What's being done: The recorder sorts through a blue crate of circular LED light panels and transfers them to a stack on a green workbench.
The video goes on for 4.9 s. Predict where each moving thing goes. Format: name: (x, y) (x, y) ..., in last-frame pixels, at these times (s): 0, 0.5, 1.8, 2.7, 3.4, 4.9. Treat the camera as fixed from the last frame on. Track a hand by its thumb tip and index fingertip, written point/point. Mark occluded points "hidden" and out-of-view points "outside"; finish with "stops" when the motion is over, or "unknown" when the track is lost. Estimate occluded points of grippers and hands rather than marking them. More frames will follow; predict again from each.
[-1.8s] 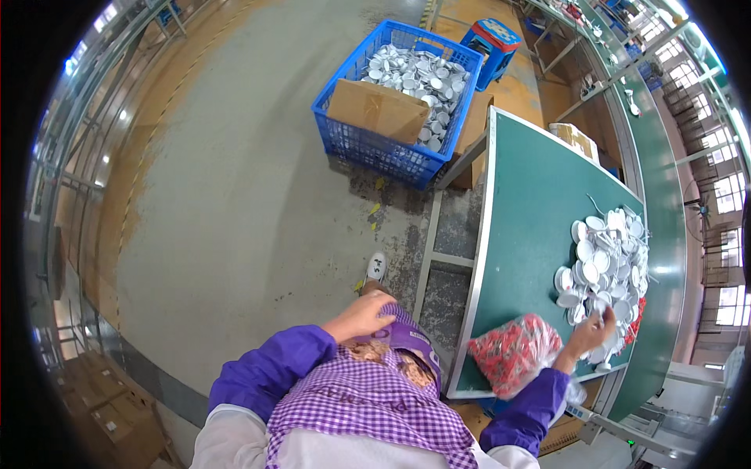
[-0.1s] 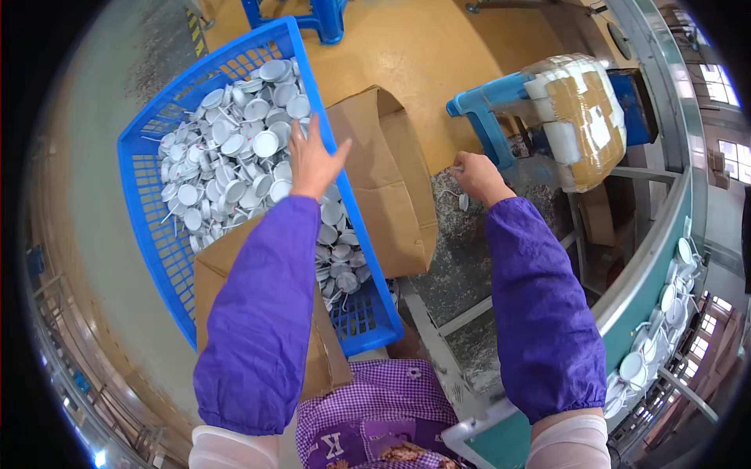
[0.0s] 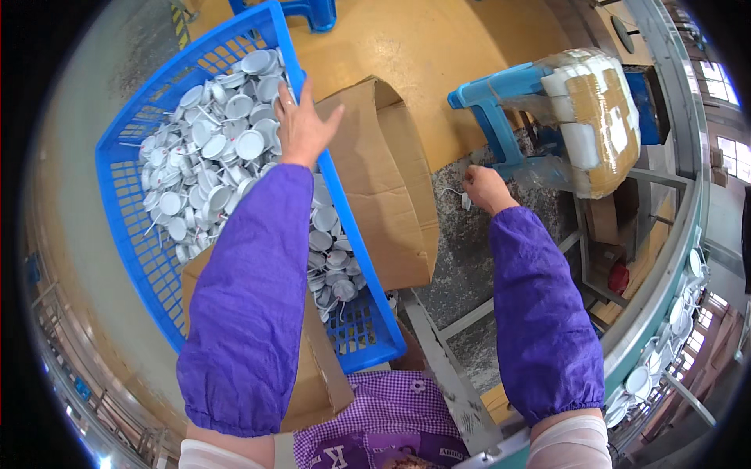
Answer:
taped open cardboard box: (293, 358) (293, 358) (293, 358) (293, 358) (293, 358) (248, 344)
open cardboard box: (378, 184) (378, 184) (378, 184) (379, 186) (378, 170) (189, 424)
round white LED panel: (466, 200) (466, 200) (466, 200) (442, 175) hidden (625, 417)
left hand: (341, 109)/(311, 77) (318, 95)/(312, 73) (303, 99)/(303, 85) (315, 105)/(311, 88) (327, 129)/(306, 94) (280, 405)/(272, 394)
right hand: (467, 181)/(471, 177) (431, 219)/(438, 213) (443, 207)/(445, 208) (449, 201)/(450, 198) (393, 190)/(398, 196) (603, 452)/(608, 446)

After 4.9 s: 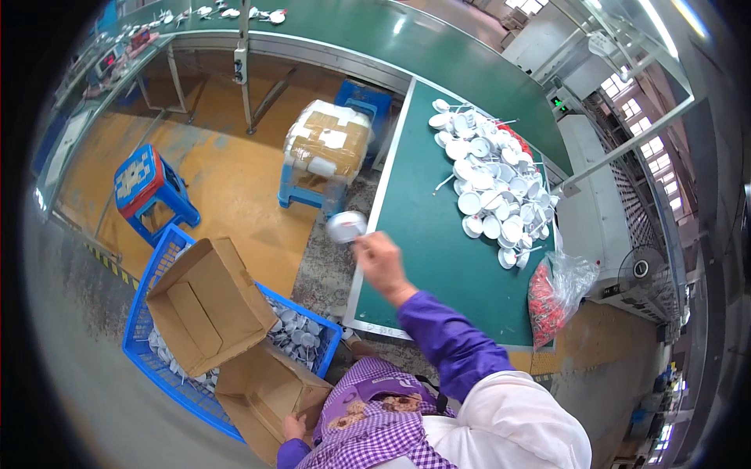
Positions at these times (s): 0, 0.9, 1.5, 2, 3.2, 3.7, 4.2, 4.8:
taped open cardboard box: (268, 396) (253, 452) (157, 324) (191, 316) (210, 162) (331, 94) (332, 102) (332, 102)
open cardboard box: (209, 305) (209, 305) (209, 305) (209, 305) (297, 164) (299, 141) (304, 149) (304, 149)
left hand: (306, 416)/(299, 414) (240, 468)/(233, 456) (170, 313)/(169, 321) (222, 277)/(219, 282) (275, 120)/(267, 122) (386, 137)/(385, 140) (358, 174)/(358, 168) (320, 397)/(309, 391)
right hand: (361, 245)/(361, 241) (377, 249)/(372, 235) (363, 210)/(357, 200) (362, 218)/(359, 207) (358, 220)/(358, 213) (359, 226)/(359, 217) (358, 224)/(359, 216) (356, 223)/(354, 214)

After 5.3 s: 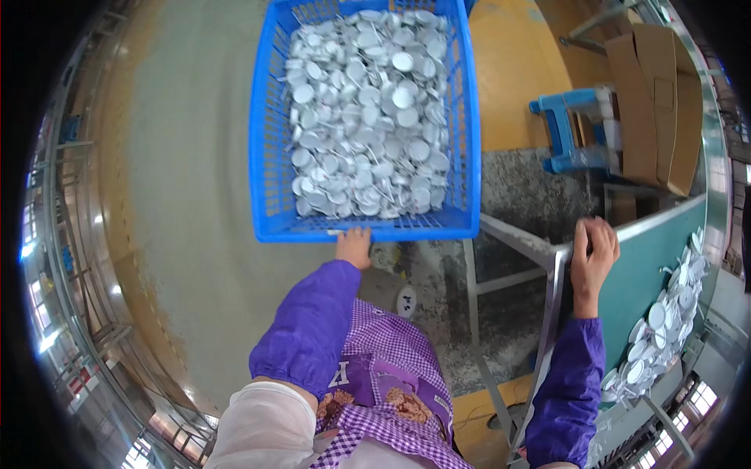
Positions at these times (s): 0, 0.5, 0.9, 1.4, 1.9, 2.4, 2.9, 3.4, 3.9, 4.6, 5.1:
blue plastic crate: (367, 115) (363, 147) (365, 151) (358, 165) (356, 154) (361, 163) (361, 166) (352, 162) stops
left hand: (366, 256)/(365, 229) (368, 246)/(362, 231) (379, 253)/(374, 241) (401, 317)/(397, 306) (418, 308)/(412, 299) (438, 309)/(436, 304) (444, 318)/(441, 311) (416, 310)/(411, 299) (415, 306)/(411, 293) (416, 301)/(411, 287) (421, 302)/(412, 288)
right hand: (580, 225)/(581, 224) (572, 221)/(580, 214) (595, 215)/(597, 226) (619, 139)/(615, 151) (573, 0)/(579, 25) (575, 10)/(579, 16) (575, 14)/(579, 13) (577, 6)/(583, 28) stops

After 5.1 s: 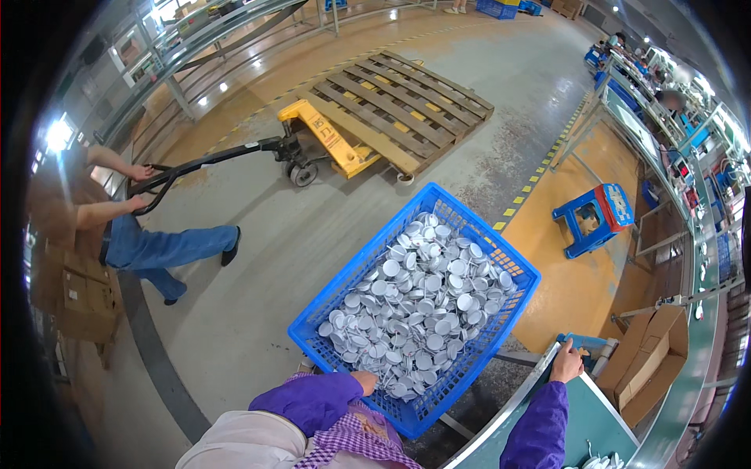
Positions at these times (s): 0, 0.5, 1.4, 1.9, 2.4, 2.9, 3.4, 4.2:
blue plastic crate: (415, 307) (414, 307) (419, 309) (419, 314) (412, 311) (413, 315) (406, 325) (413, 318)
left hand: (372, 388)/(374, 380) (369, 388)/(371, 384) (357, 405)/(357, 398) (343, 396)/(353, 389) (318, 374)/(331, 361) (318, 370)/(328, 362) (325, 369)/(328, 364) (313, 372)/(322, 363)
right hand: (571, 338)/(567, 350) (571, 338)/(568, 350) (573, 338)/(571, 348) (575, 335)/(574, 347) (460, 337)/(465, 331) (364, 403)/(371, 400) (365, 404)/(369, 401) (352, 407)/(361, 404)

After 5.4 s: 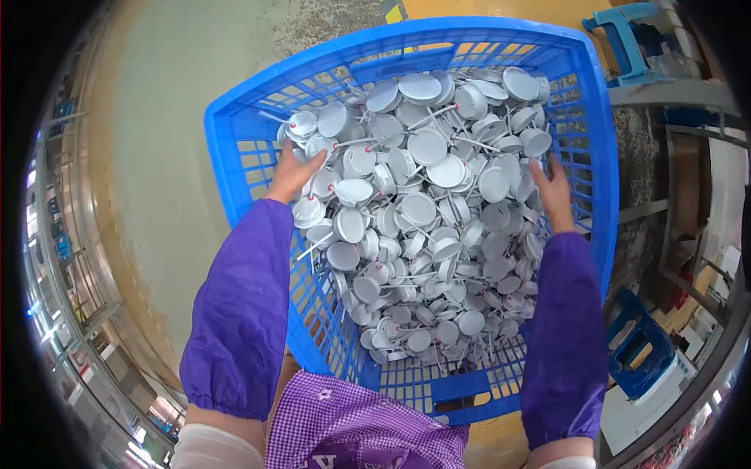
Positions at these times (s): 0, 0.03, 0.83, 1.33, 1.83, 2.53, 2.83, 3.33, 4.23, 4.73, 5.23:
bunch of round white LED panels: (422, 147) (422, 147) (432, 151) (456, 129) (445, 155) (469, 194) (475, 260) hidden hidden hidden hidden
left hand: (331, 157)/(296, 139) (333, 152)/(297, 135) (372, 122)/(357, 121) (436, 109)/(425, 100) (443, 120)/(428, 104) (464, 217)/(451, 179) (472, 320)/(463, 269) unknown
right hand: (532, 179)/(552, 166) (535, 161)/(552, 152) (523, 131)/(523, 143) (507, 110)/(497, 113) (480, 116)/(471, 125) (490, 199)/(480, 188) (494, 292)/(488, 262) unknown

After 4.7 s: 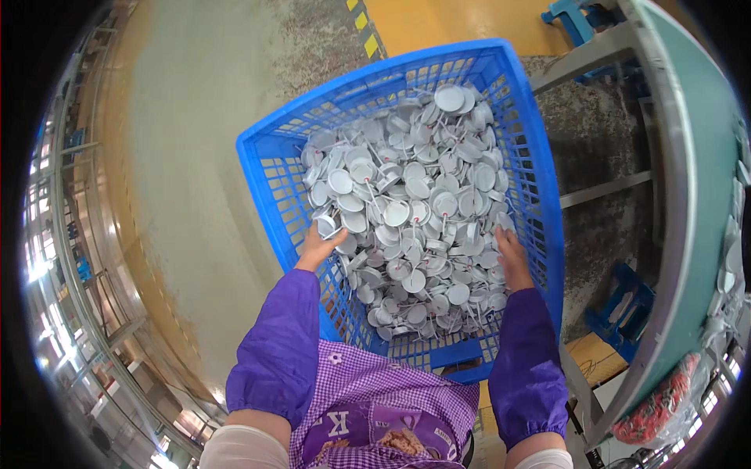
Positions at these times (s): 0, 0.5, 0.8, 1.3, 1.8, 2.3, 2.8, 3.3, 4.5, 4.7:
bunch of round white LED panels: (411, 229) (411, 229) (417, 202) (417, 200) (417, 214) (425, 250) (666, 308) hidden hidden hidden
left hand: (341, 228)/(315, 220) (364, 205)/(341, 191) (393, 197)/(375, 179) (411, 187)/(394, 168) (417, 192)/(409, 183) (427, 270)/(419, 243) unknown
right hand: (496, 228)/(505, 229) (479, 181)/(492, 181) (459, 173)/(468, 177) (432, 176)/(429, 180) (436, 186)/(427, 190) (441, 248)/(434, 236) (710, 387)/(698, 308) unknown

